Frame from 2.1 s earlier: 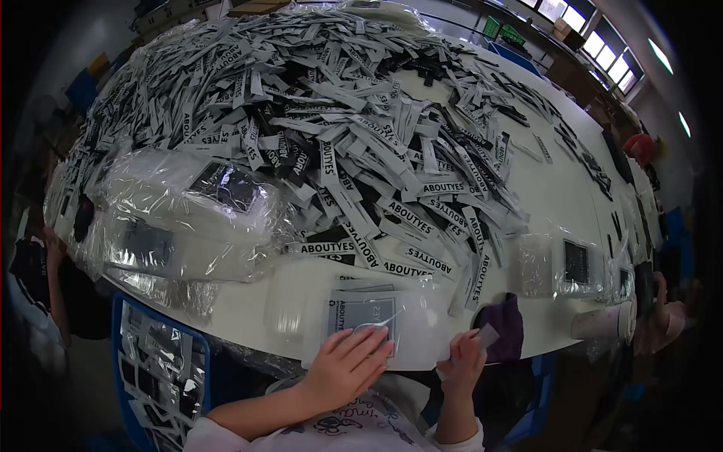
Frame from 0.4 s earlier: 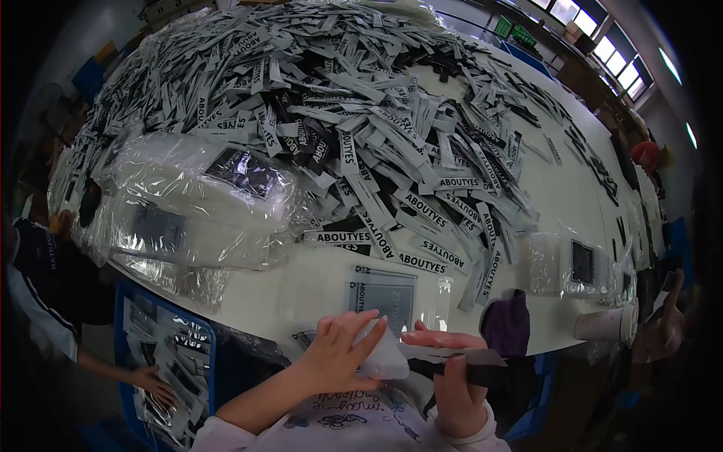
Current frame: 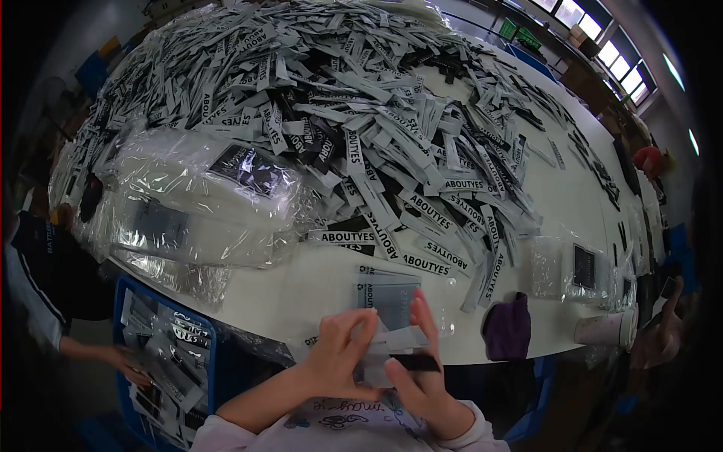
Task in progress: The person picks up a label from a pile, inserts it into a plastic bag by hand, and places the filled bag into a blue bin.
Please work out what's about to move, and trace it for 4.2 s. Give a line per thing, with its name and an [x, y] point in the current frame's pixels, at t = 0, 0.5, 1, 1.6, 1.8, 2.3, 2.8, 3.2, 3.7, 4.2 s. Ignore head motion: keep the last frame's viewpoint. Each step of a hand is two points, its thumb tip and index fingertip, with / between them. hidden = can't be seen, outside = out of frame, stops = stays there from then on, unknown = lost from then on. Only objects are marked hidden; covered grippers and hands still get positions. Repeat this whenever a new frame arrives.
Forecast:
frosted plastic bag with grey print: [356, 355] [361, 359] [360, 364] [183, 370] hidden hidden hidden hidden hidden hidden
frosted plastic bag with grey print: [384, 307] [384, 307] [384, 307] [384, 307] [384, 307] [381, 310] [367, 305] [368, 312] [368, 318] [372, 338]
grey and black label pair: [401, 353] [366, 363] [356, 377] [182, 377] hidden hidden hidden hidden hidden hidden
grey and black label pair: hidden hidden hidden [424, 213] [418, 209] [460, 213] [505, 287] [504, 323] [484, 350] [435, 349]
left hand: [381, 387]/[376, 314] [369, 377]/[368, 312] [363, 361]/[367, 341] [180, 368]/[174, 350] [237, 383]/[225, 340] [384, 347]/[397, 323] [379, 349]/[395, 321] [375, 344]/[395, 323] [382, 347]/[402, 326] [395, 381]/[408, 346]
right hand: [397, 355]/[415, 313] [380, 372]/[382, 357] [395, 354]/[395, 338] [413, 226]/[417, 215] [418, 220]/[422, 208] [443, 226]/[449, 203] [497, 286]/[499, 277] [516, 306]/[523, 297] [491, 343]/[479, 343] [398, 354]/[415, 332]

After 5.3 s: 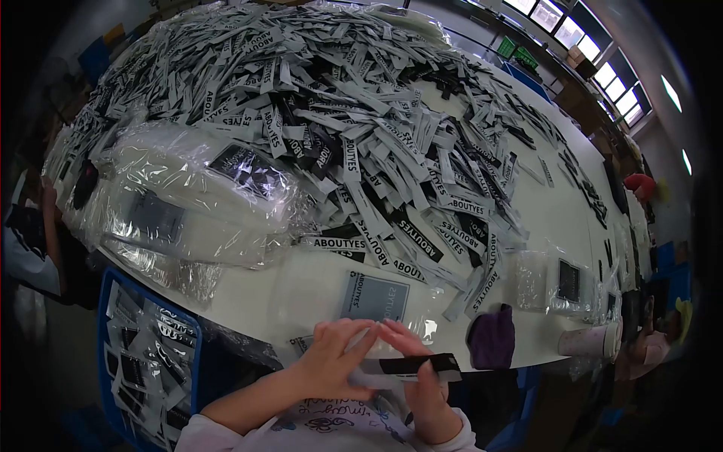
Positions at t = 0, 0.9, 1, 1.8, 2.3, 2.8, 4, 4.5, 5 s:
frosted plastic bag with grey print: [345, 362] [352, 364] [351, 365] [146, 357] hidden hidden hidden hidden hidden
frosted plastic bag with grey print: [376, 301] [376, 301] [376, 301] [376, 301] [373, 306] [373, 311] [336, 362] [330, 354] [328, 352]
grey and black label pair: [409, 368] [354, 369] [348, 378] [146, 363] hidden hidden hidden hidden hidden
grey and black label pair: [417, 237] [417, 237] [417, 237] [426, 241] [424, 233] [475, 363] [392, 379] [389, 368] [364, 362]
left hand: [373, 388]/[379, 329] [356, 375]/[366, 319] [359, 367]/[365, 323] [161, 367]/[152, 343] [372, 353]/[392, 331] [368, 347]/[383, 332] [347, 394]/[363, 346] [362, 382]/[356, 318] [360, 390]/[364, 325]
right hand: [403, 369]/[398, 332] [373, 374]/[375, 361] [384, 363]/[387, 350] [435, 259]/[437, 253] [419, 245]/[421, 227] [481, 363]/[474, 350] [361, 386]/[370, 376] [391, 369]/[379, 344] [351, 379]/[365, 366]

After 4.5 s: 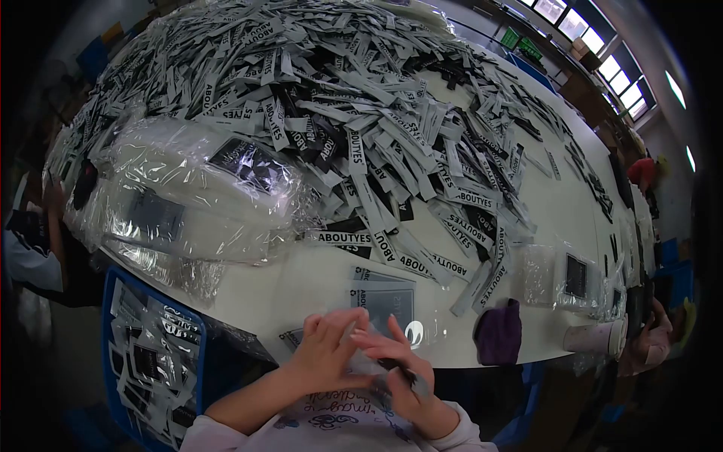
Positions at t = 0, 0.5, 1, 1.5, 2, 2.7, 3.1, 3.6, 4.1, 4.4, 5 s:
frosted plastic bag with grey print: [337, 354] [335, 353] [346, 361] [357, 361] [350, 371] [162, 342] hidden hidden hidden hidden hidden
frosted plastic bag with grey print: [382, 313] [382, 313] [382, 313] [382, 313] [382, 313] [382, 313] [377, 322] [382, 316] [360, 330] [362, 327] [339, 341]
grey and black label pair: [398, 371] [370, 362] [350, 365] [352, 373] [348, 379] [161, 348] hidden hidden hidden hidden hidden
grey and black label pair: hidden hidden hidden hidden hidden [436, 259] [431, 268] [474, 221] [533, 322] [495, 365] [393, 371]
left hand: [368, 380]/[363, 316] [367, 389]/[371, 323] [365, 379]/[385, 331] [360, 363]/[365, 312] [328, 364]/[341, 356] [201, 341]/[193, 320] [377, 356]/[400, 323] [363, 340]/[390, 317] [358, 354]/[387, 336] [357, 351]/[388, 333] [384, 383]/[395, 336]
right hand: [399, 370]/[387, 344] [358, 378]/[372, 365] [368, 379]/[364, 364] [374, 364]/[378, 346] [360, 366]/[357, 355] [420, 256]/[428, 245] [421, 276]/[428, 262] [461, 227]/[472, 218] [531, 302]/[530, 302] [491, 351]/[483, 348] [376, 367]/[378, 348]

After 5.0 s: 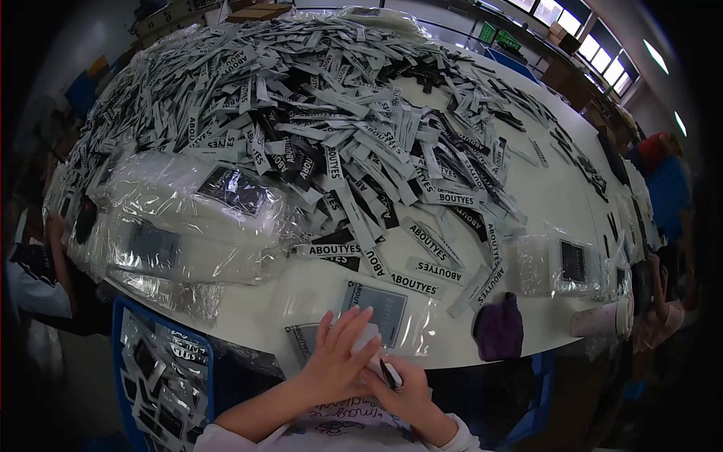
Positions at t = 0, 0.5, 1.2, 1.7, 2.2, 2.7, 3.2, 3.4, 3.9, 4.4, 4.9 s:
frosted plastic bag with grey print: [330, 348] [336, 368] [341, 367] [351, 365] [346, 371] [136, 351] [165, 372] hidden hidden hidden hidden
grey and black label pair: [387, 374] [396, 379] [388, 367] [356, 370] [346, 382] [139, 360] [167, 375] hidden hidden hidden hidden
grey and black label pair: hidden hidden hidden hidden hidden [423, 284] [448, 256] [438, 236] [376, 226] [463, 299] [483, 358]
left hand: [381, 387]/[382, 340] [359, 385]/[363, 344] [375, 392]/[365, 326] [361, 386]/[358, 318] [351, 363]/[357, 351] [126, 354]/[127, 340] [188, 372]/[168, 360] [198, 379]/[179, 372] [281, 363]/[281, 345] [325, 292]/[322, 263] [349, 259]/[355, 231]
right hand: [370, 371]/[371, 353] [361, 384]/[367, 374] [381, 368]/[388, 324] [373, 382]/[371, 368] [375, 363]/[378, 351] [411, 288]/[412, 276] [445, 261]/[448, 251] [429, 242]/[428, 239] [372, 233]/[392, 230] [465, 308]/[472, 296] [478, 344]/[477, 343]

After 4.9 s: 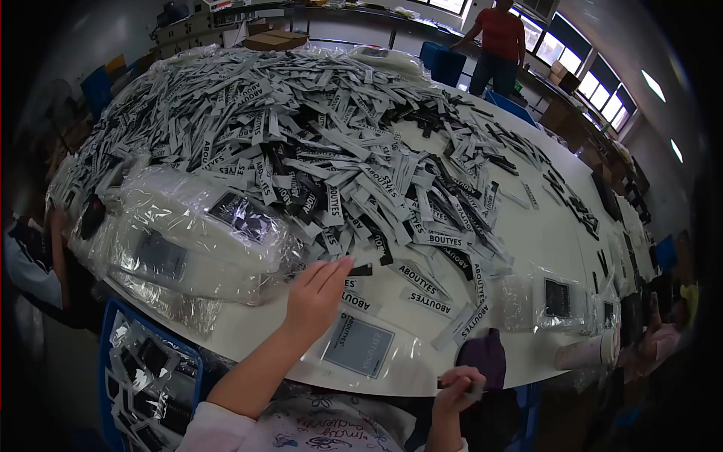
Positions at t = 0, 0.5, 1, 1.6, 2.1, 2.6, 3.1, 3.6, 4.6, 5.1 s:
frosted plastic bag with grey print: [359, 346] [359, 351] [366, 361] [309, 389] [322, 382] [331, 383] [324, 384] [335, 381] [158, 378] hidden
grey and black label pair: [463, 385] [471, 383] [448, 375] [353, 416] [427, 382] [365, 373] [328, 388] [335, 398] hidden hidden
left hand: [342, 289]/[350, 264] [368, 384]/[380, 368] [375, 400]/[387, 383] [338, 422]/[346, 378] [337, 398]/[337, 353] [356, 409]/[344, 349] [339, 397]/[333, 332] [333, 380]/[336, 368] [205, 384]/[199, 367] [356, 381]/[368, 362]
right hand: [459, 372]/[459, 372] [468, 374]/[454, 384] [422, 376]/[434, 377] [338, 415]/[336, 397] [400, 388]/[405, 380] [361, 382]/[365, 349] [350, 392]/[353, 378] [358, 381]/[363, 367] [335, 271]/[336, 261] [348, 275]/[345, 257]

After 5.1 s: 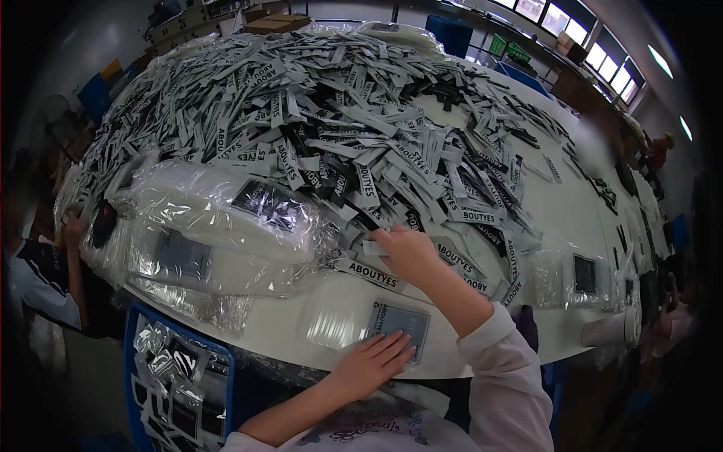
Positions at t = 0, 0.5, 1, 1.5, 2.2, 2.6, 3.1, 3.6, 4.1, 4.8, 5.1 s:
frosted plastic bag with grey print: [398, 333] [409, 327] [429, 343] [411, 379] [395, 366] [392, 373] [384, 381] [392, 385] [142, 348] hidden hidden
grey and black label pair: [372, 232] [496, 345] [496, 347] [431, 392] [510, 371] [430, 364] [386, 385] [388, 392] [141, 351] hidden hidden
grey and black label pair: hidden [431, 280] [431, 280] [431, 280] [431, 280] [431, 280] [431, 280] [431, 280] [423, 277] [512, 245] [538, 337]
left hand: [398, 368]/[411, 347] [401, 359]/[415, 342] [428, 367]/[454, 349] [443, 369]/[470, 346] [411, 387]/[408, 338] [411, 397]/[406, 332] [395, 387]/[392, 319] [382, 382]/[388, 370] [188, 387]/[181, 372] [401, 364]/[411, 341] [398, 363]/[411, 346]
right hand: [385, 258]/[380, 239] [507, 343]/[504, 339] [487, 345]/[481, 348] [413, 392]/[415, 375] [529, 368]/[504, 363] [430, 373]/[441, 335] [409, 379]/[414, 367] [409, 378]/[407, 364] [420, 280]/[422, 268] [515, 249]/[517, 249] [560, 331]/[555, 322]

